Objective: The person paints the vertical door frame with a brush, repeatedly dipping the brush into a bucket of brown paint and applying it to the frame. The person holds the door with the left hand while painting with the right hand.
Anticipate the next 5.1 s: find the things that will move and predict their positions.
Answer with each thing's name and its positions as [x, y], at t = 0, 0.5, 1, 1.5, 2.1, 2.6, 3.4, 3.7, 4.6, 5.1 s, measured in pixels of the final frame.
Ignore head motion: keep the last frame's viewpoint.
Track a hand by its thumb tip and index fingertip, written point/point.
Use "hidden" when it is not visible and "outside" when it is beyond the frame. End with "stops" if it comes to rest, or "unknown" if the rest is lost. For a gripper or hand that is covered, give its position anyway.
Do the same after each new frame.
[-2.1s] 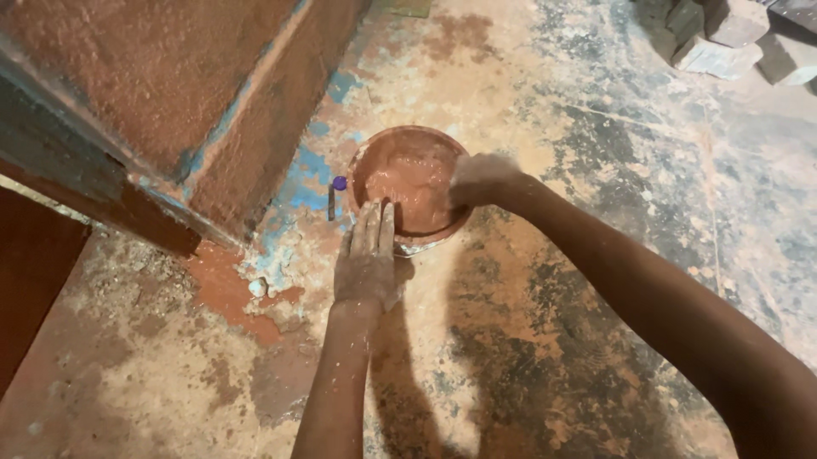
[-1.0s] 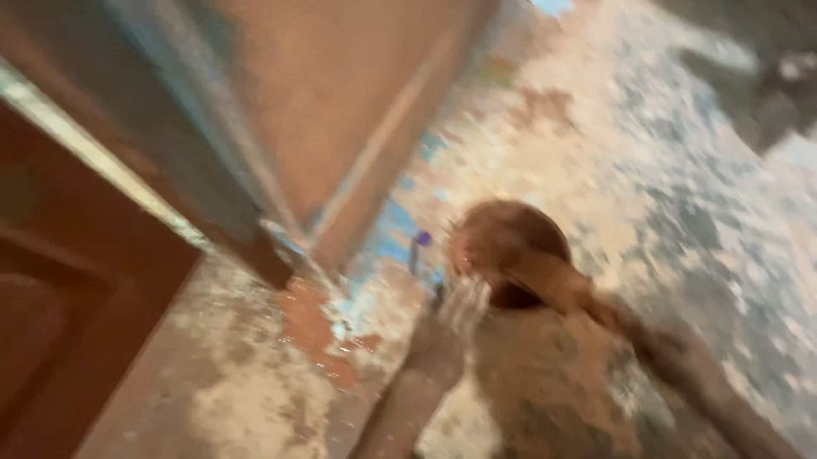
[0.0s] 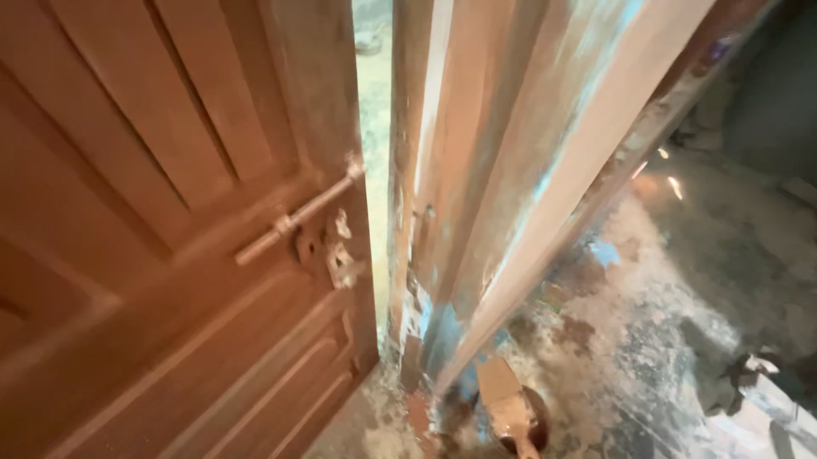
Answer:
wide paintbrush with orange handle: [514, 421] [465, 291] [543, 179] [451, 300] [473, 207] [462, 233] [442, 294] [469, 127] [464, 236] [467, 237]
left hand: [440, 406]/[427, 365] [383, 326]/[383, 275] [452, 245]/[446, 168] [418, 270]/[433, 193] [416, 265]/[430, 193] [413, 257]/[431, 185] [404, 245]/[437, 189] [407, 253]/[433, 192] [414, 259]/[439, 197] [418, 235]/[447, 181]
right hand: [553, 427]/[554, 420] [471, 351]/[486, 324] [568, 247]/[558, 262] [448, 340]/[459, 304] [455, 281]/[466, 255] [443, 262]/[452, 247] [433, 322]/[447, 287] [444, 217]/[464, 159] [429, 261]/[440, 253] [433, 276]/[463, 258]

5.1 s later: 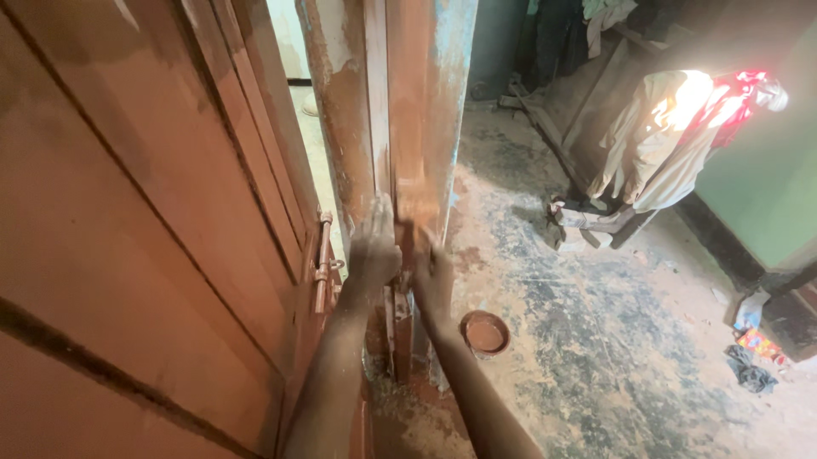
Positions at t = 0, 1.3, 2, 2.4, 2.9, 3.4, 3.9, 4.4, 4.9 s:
wide paintbrush with orange handle: [419, 218] [414, 282] [424, 207] [428, 190] [425, 221] [426, 166] [423, 253] [423, 191] [428, 263]
left hand: [382, 241]/[380, 197] [373, 246]/[380, 205] [377, 239]/[378, 202] [389, 234]/[391, 200] [383, 240]/[386, 202] [377, 245]/[380, 205] [374, 251]/[376, 208] [369, 258]/[371, 220] [376, 255]/[377, 213]
right hand: [418, 251]/[422, 233] [420, 301]/[413, 294] [431, 244]/[428, 243] [432, 216]/[418, 214] [436, 255]/[433, 234] [433, 183]/[433, 163] [429, 291]/[434, 272] [435, 213]/[423, 226] [440, 298]/[438, 283]

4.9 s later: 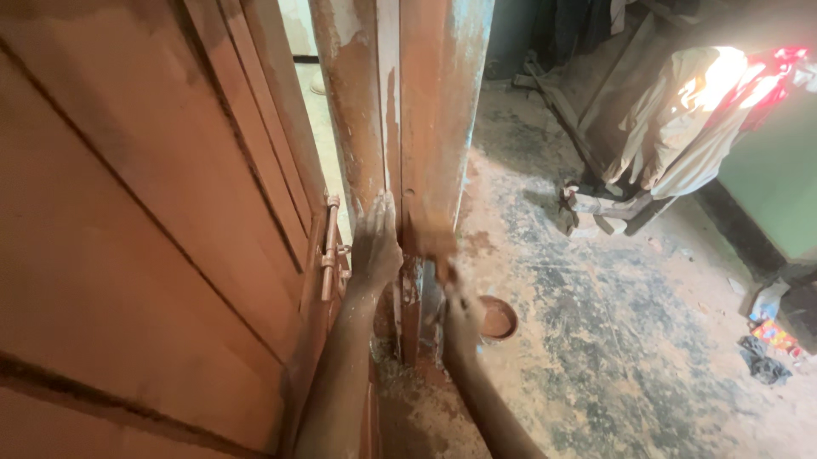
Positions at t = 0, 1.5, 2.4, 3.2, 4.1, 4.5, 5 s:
wide paintbrush with orange handle: [439, 250] [428, 234] [434, 253] [439, 209] [467, 122] [429, 273] [446, 144]
right hand: [450, 286]/[448, 270] [431, 270]/[437, 250] [442, 284]/[445, 268] [447, 250]/[449, 230] [489, 180]/[489, 151] [441, 299]/[440, 285] [457, 202]/[454, 184]

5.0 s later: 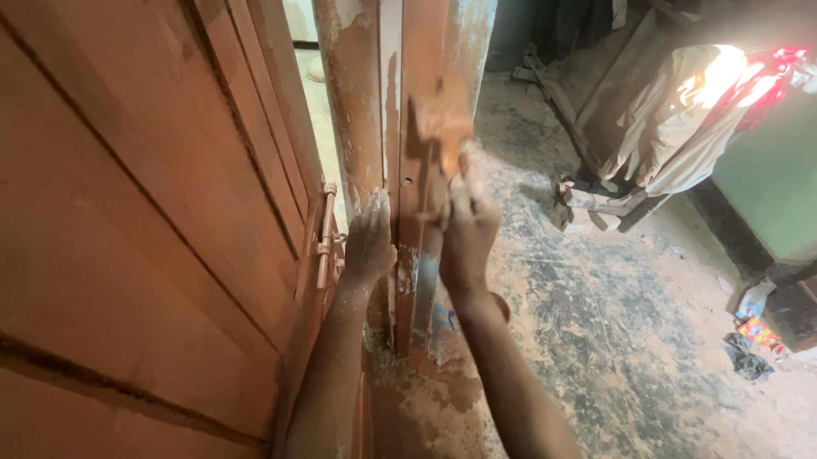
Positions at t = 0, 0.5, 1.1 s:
wide paintbrush with orange handle: [447, 134] [419, 270] [442, 152]
right hand: [456, 193]/[454, 175] [425, 287]/[428, 274] [447, 210]/[449, 185]

